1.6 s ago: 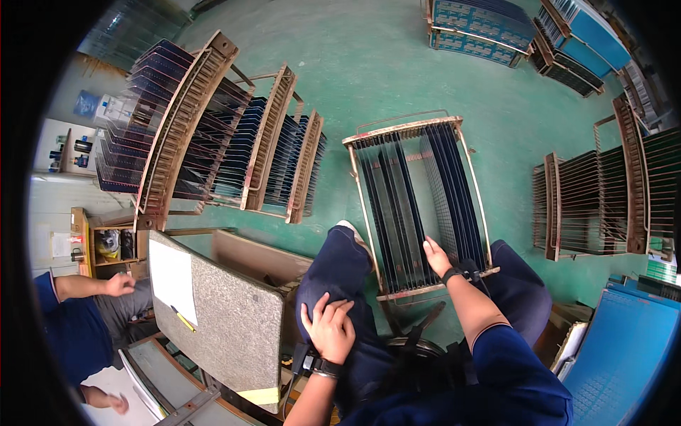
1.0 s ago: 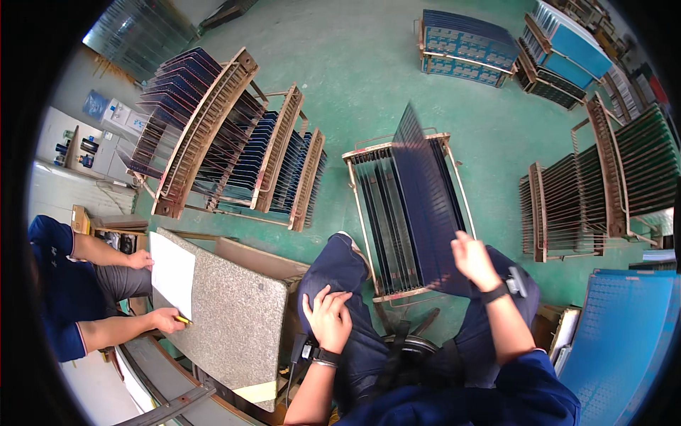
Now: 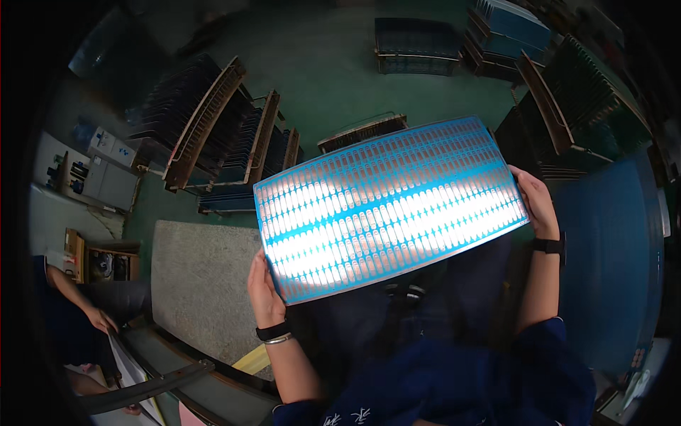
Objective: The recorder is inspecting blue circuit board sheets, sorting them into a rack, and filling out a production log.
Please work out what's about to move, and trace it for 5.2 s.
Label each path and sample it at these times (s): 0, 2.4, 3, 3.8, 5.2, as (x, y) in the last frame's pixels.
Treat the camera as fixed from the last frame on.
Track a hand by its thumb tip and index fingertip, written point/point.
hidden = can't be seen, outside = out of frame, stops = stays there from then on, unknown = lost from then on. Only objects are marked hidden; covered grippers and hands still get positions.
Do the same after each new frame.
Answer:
blue circuit board sheet: (392, 211) (426, 112) (405, 162) hidden hidden
left hand: (257, 257)/(268, 247) (341, 245)/(330, 231) (319, 248)/(322, 240) (359, 206)/(360, 199) (390, 237)/(395, 224)
right hand: (522, 176)/(510, 170) (450, 174)/(448, 174) (432, 191)/(432, 182) (577, 213)/(582, 190) (448, 334)/(440, 311)

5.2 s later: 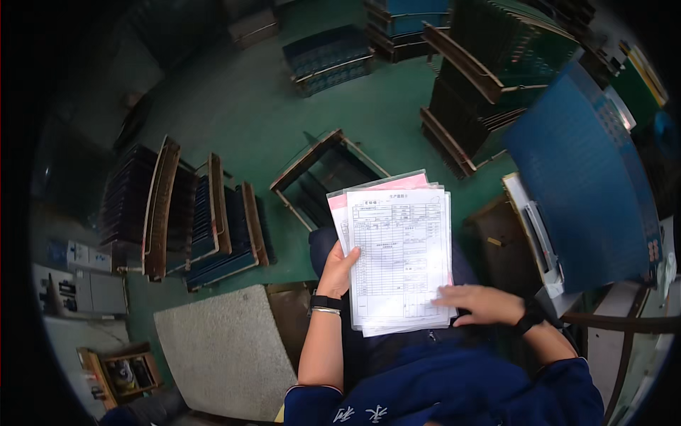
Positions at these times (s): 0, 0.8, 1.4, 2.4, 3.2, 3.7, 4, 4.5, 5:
stack of white and pink forms: (396, 256) (406, 259) (412, 250) (419, 221) (418, 236) (421, 237) (430, 221) (239, 264) (236, 347)
white production form: hidden hidden (346, 245) (154, 419) outside hidden hidden hidden hidden
left hand: (362, 248)/(363, 235) (344, 256)/(347, 250) (340, 256)/(344, 260) outside outside (157, 361)/(146, 353) (393, 248)/(367, 226) (239, 328)/(230, 321) (239, 352)/(219, 353)
right hand: (455, 314)/(437, 297) (461, 226)/(455, 221) (439, 221)/(435, 214) (455, 196)/(452, 188) (451, 205)/(448, 198) (456, 209)/(461, 188) (461, 205)/(451, 185) (305, 198)/(287, 170) (362, 222)/(359, 214)

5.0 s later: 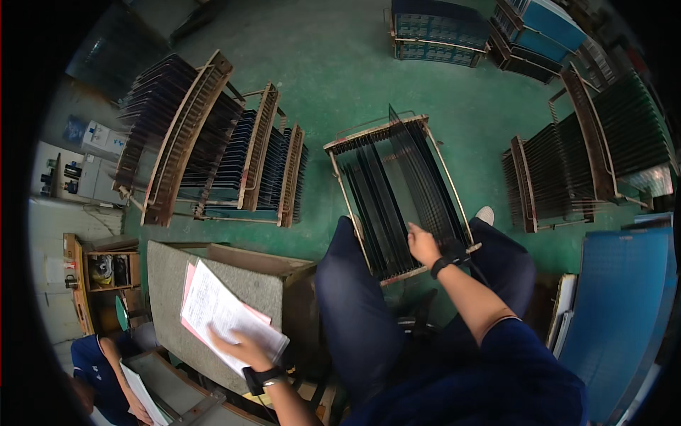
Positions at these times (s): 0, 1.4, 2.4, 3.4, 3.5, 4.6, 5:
blue circuit board sheet: (392, 202) (441, 255) (465, 284) (424, 152) (418, 151) (418, 176) (417, 174)
left hand: (231, 331)/(210, 327) (287, 308)/(300, 305) (293, 327)/(290, 314) (329, 283)/(333, 270) (326, 283)/(331, 270) (325, 289)/(332, 278) (328, 291)/(335, 282)
right hand: (410, 234)/(410, 223) (590, 248)/(579, 226) (582, 259)/(584, 247) (460, 216)/(465, 201) (454, 215)/(458, 200) (432, 195)/(443, 174) (440, 206)/(439, 191)

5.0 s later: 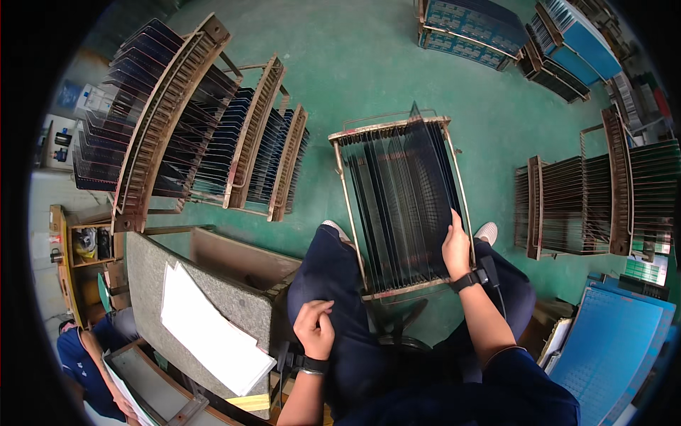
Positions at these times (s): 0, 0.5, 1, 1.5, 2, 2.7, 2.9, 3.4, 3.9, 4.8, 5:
blue circuit board sheet: hidden hidden (396, 201) (442, 203) (435, 270) (459, 303) (449, 295) (448, 323) (462, 304) (423, 199) (422, 197)
left hand: (321, 312)/(329, 304) (323, 313)/(332, 305) (319, 315)/(328, 308) (320, 309)/(324, 299) (296, 338)/(302, 319) (251, 334)/(271, 317) (263, 360)/(268, 349) (298, 365)/(298, 347) (287, 352)/(284, 324) (314, 303)/(317, 291) (313, 305)/(316, 293)
right hand: (452, 227)/(454, 209) (441, 227)/(439, 207) (402, 235)/(406, 220) (492, 244)/(482, 231) (581, 281)/(576, 260) (599, 315)/(585, 293) (585, 305)/(589, 296) (583, 298)/(570, 279) (578, 291)/(566, 271) (444, 252)/(448, 238) (441, 254)/(445, 238)

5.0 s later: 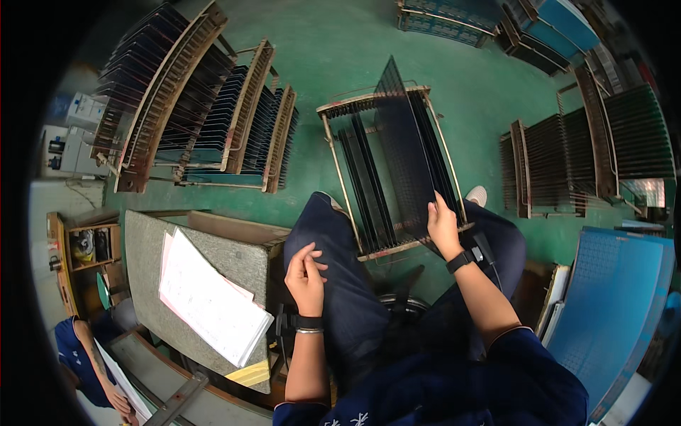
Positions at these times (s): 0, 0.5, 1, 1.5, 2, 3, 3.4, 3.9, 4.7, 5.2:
blue circuit board sheet: hidden hidden (377, 170) (425, 187) (421, 219) (452, 235) (427, 206) (425, 236) (418, 176) (409, 135)
left hand: (309, 255)/(312, 244) (312, 257)/(317, 248) (312, 258)/(317, 250) (309, 206)/(328, 185) (315, 215)/(338, 195) (342, 244)/(340, 231) (318, 241)/(325, 208) (325, 230)/(330, 205) (333, 251)/(314, 212) (323, 232)/(325, 218)
right hand: (431, 204)/(434, 189) (415, 201)/(415, 190) (390, 205)/(391, 202) (516, 216)/(499, 198) (517, 244)/(508, 211) (552, 215)/(553, 202) (546, 224)/(539, 194) (523, 216)/(513, 191) (527, 236)/(521, 196) (441, 192)/(445, 176)

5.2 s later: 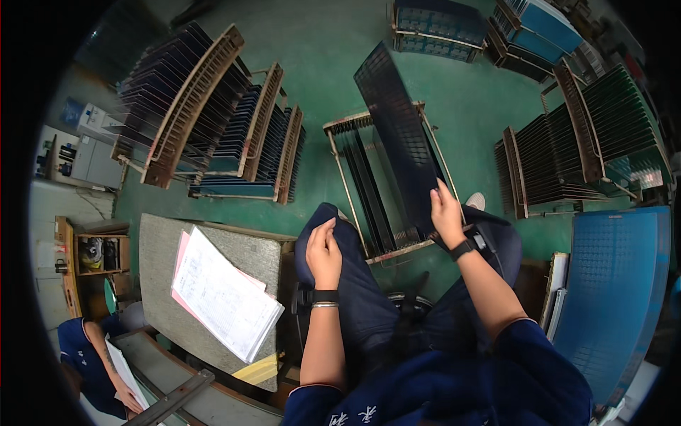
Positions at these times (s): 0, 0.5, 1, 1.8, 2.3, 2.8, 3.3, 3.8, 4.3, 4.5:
blue circuit board sheet: (402, 144) (400, 166) (389, 160) (392, 163) hidden hidden hidden hidden hidden hidden
blue circuit board sheet: hidden hidden (364, 172) (362, 167) (374, 184) (418, 198) (420, 146) (441, 185) (435, 210) (432, 205)
left hand: (329, 231)/(330, 219) (347, 205)/(349, 199) (386, 212)/(375, 202) (386, 209)/(384, 208) (326, 208)/(323, 218) (340, 209)/(346, 219) (342, 191)/(339, 176) (359, 205)/(358, 176) (355, 198)/(362, 174) (354, 198)/(358, 175)
right hand: (434, 191)/(436, 177) (423, 191)/(424, 179) (407, 196)/(408, 184) (395, 208)/(399, 192) (454, 155)/(433, 152) (495, 168)/(480, 148) (523, 185)/(518, 161) (537, 184)/(527, 167) (519, 179)/(511, 162) (513, 178)/(506, 159)

